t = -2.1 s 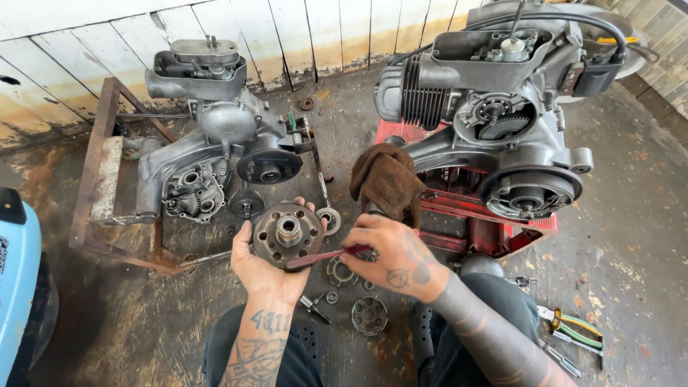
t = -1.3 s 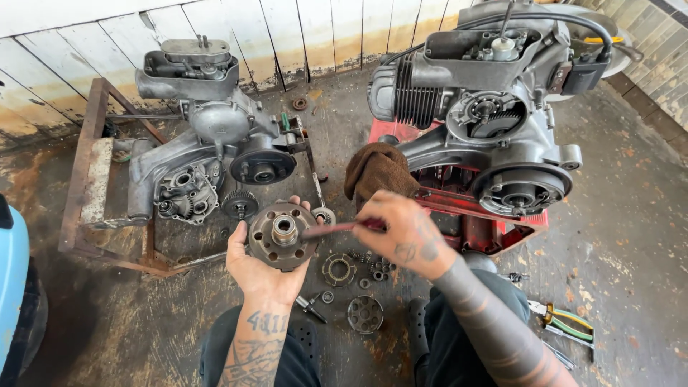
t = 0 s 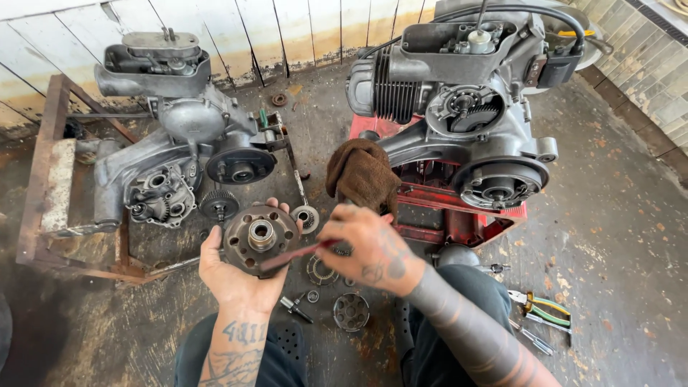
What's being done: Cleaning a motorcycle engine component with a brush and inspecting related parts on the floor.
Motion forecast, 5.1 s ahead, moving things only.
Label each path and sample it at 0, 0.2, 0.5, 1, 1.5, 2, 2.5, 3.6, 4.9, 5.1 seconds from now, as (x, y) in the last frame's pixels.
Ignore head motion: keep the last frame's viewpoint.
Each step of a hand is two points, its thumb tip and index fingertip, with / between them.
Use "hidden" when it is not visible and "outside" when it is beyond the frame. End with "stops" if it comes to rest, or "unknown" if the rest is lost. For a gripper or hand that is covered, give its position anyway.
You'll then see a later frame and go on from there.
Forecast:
round metal clutch hub with holes and central shaft: (260, 238) (263, 238) (261, 237) (260, 236) (258, 241) (251, 242) (248, 243) (240, 241) (248, 241) (248, 243)
red-handled brush: (306, 250) (320, 237) (321, 232) (305, 253) (322, 230) (303, 257) (312, 245) (297, 256) (300, 248) (296, 258)
left hand: (214, 222)/(252, 203) (218, 220)/(255, 201) (214, 219)/(251, 199) (214, 221)/(257, 203) (216, 231)/(259, 203) (208, 235)/(253, 204) (205, 235)/(248, 203) (198, 234)/(242, 201) (204, 233)/(248, 201) (204, 235)/(246, 203)
right hand: (322, 249)/(324, 245) (326, 245)/(327, 243) (329, 240)/(332, 235) (320, 249)/(321, 245) (330, 237)/(331, 230) (321, 255)/(325, 251) (323, 251)/(328, 246) (315, 259)/(322, 255) (318, 254)/(321, 246) (314, 261)/(317, 254)

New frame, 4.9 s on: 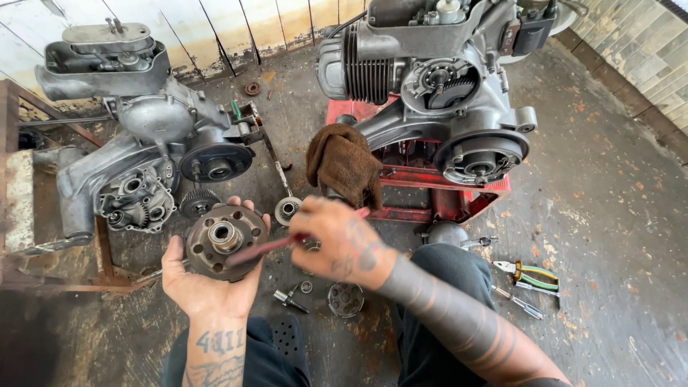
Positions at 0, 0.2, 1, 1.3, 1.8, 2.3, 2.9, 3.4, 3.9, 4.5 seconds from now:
red-handled brush: (279, 243) (276, 254) (292, 227) (292, 228) (280, 261) (293, 239) (296, 233) (291, 241) (291, 247) (298, 242)
right hand: (299, 247)/(301, 239) (296, 255)/(297, 248) (306, 240)/(307, 232) (307, 238)/(309, 231) (300, 259)/(304, 252) (306, 251)/(311, 241) (310, 244)/(316, 236) (303, 240)/(305, 240) (300, 249)/(308, 244) (310, 247)/(316, 245)

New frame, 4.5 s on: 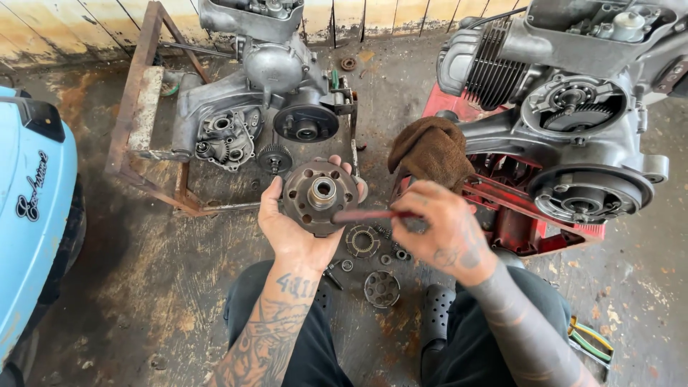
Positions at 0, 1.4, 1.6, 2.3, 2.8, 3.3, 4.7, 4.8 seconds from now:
round metal clutch hub with holes and central shaft: (320, 197) (320, 198) (321, 198) (361, 217) (366, 222) (368, 216) stops
red-handled brush: (381, 214) (394, 200) (384, 208) (403, 177) (391, 191) (387, 204) (384, 195) (395, 186)
left hand: (277, 174)/(315, 155) (273, 175)/(313, 155) (275, 174)/(315, 155) (334, 176)/(370, 178) (349, 180)/(382, 182) (346, 183)/(376, 180) (341, 179)/(375, 177) (341, 181)/(372, 178)
right hand: (392, 222)/(397, 222) (405, 208)/(409, 205) (399, 210)/(399, 210) (411, 187)/(414, 172) (407, 200)/(403, 186) (405, 206)/(399, 194) (402, 202)/(401, 189) (405, 197)/(406, 183)

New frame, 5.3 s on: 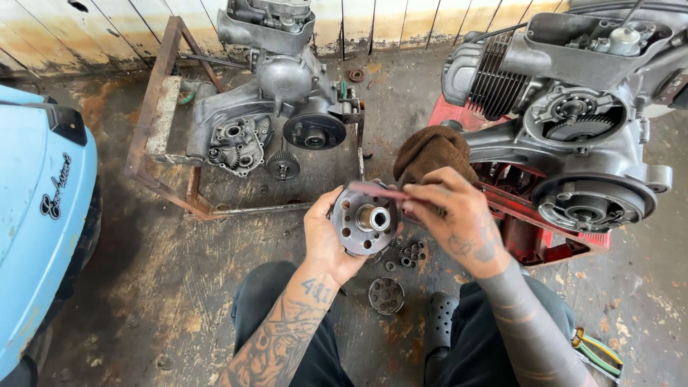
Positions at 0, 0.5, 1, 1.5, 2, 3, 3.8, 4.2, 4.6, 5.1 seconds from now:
round metal clutch hub with holes and central shaft: (364, 218) (347, 203) (326, 195) (316, 192) (326, 191) (304, 191) (319, 191) (330, 195) (352, 205) (372, 218)
red-handled brush: (393, 195) (394, 188) (388, 198) (385, 193) (388, 184) (374, 218) (380, 221) (340, 229) (362, 219) (414, 178)
left hand: (341, 184)/(373, 178) (314, 179)/(347, 163) (288, 180)/(317, 155) (277, 182)/(303, 152) (284, 176)/(317, 147) (260, 180)/(289, 147) (268, 182)/(305, 141) (281, 188)/(311, 143) (309, 184)/(347, 153) (339, 179)/(383, 181)
right hand: (407, 204)/(405, 192) (410, 203)/(411, 190) (407, 209)/(406, 199) (398, 207)/(401, 196) (401, 200)/(404, 189) (397, 222)/(392, 211) (401, 233)/(392, 221) (362, 246)/(357, 228) (387, 220)/(385, 209) (430, 184)/(428, 168)

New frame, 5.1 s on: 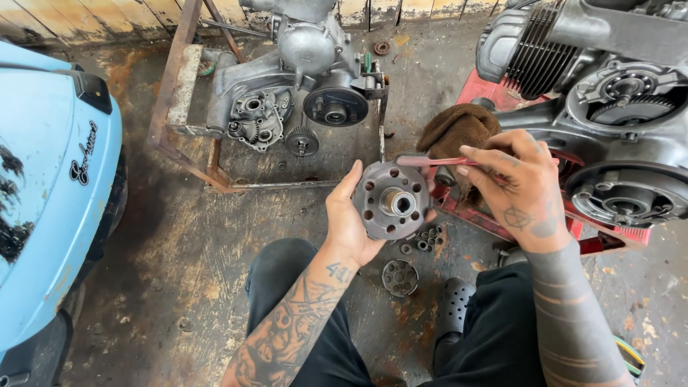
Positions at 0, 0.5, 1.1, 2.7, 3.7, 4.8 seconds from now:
round metal clutch hub with holes and central shaft: (392, 201) (355, 177) (402, 206) (330, 247) (342, 228) (316, 232)
red-handled brush: (441, 161) (439, 185) (456, 230) outside (449, 263) (491, 255)
left hand: (361, 158)/(407, 163) (317, 157)/(354, 138) (377, 184)/(417, 163) (326, 229)/(332, 228) (339, 213)/(343, 211) (303, 224)/(309, 222)
right hand: (457, 169)/(457, 151) (461, 200)/(460, 185) (470, 248)/(470, 229) outside (454, 271)/(458, 267) (497, 265)/(500, 257)

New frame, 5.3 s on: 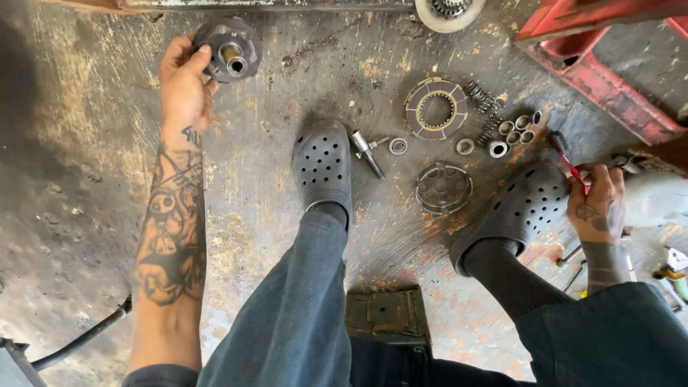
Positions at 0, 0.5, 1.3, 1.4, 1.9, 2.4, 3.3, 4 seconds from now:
round metal clutch hub with holes and central shaft: (228, 51) (236, 48) (234, 39) (233, 39) (235, 40) (242, 34) (262, 41) (262, 41)
red-handled brush: (570, 163) (567, 168) (566, 166) (565, 167) (554, 166) (558, 164) (578, 166) (572, 152)
left hand: (206, 50)/(202, 34) (214, 45)/(212, 30) (205, 28)/(204, 10) (204, 29)/(201, 9) (199, 27)/(194, 5) outside (437, 195)/(445, 181) (433, 197)/(434, 168)
right hand: (579, 179)/(584, 171) (577, 184)/(581, 175) (574, 179)/(578, 170) (575, 179)/(577, 169) (572, 181)/(573, 171) (589, 179)/(605, 161) (532, 187)/(538, 178) (480, 195)/(490, 169)

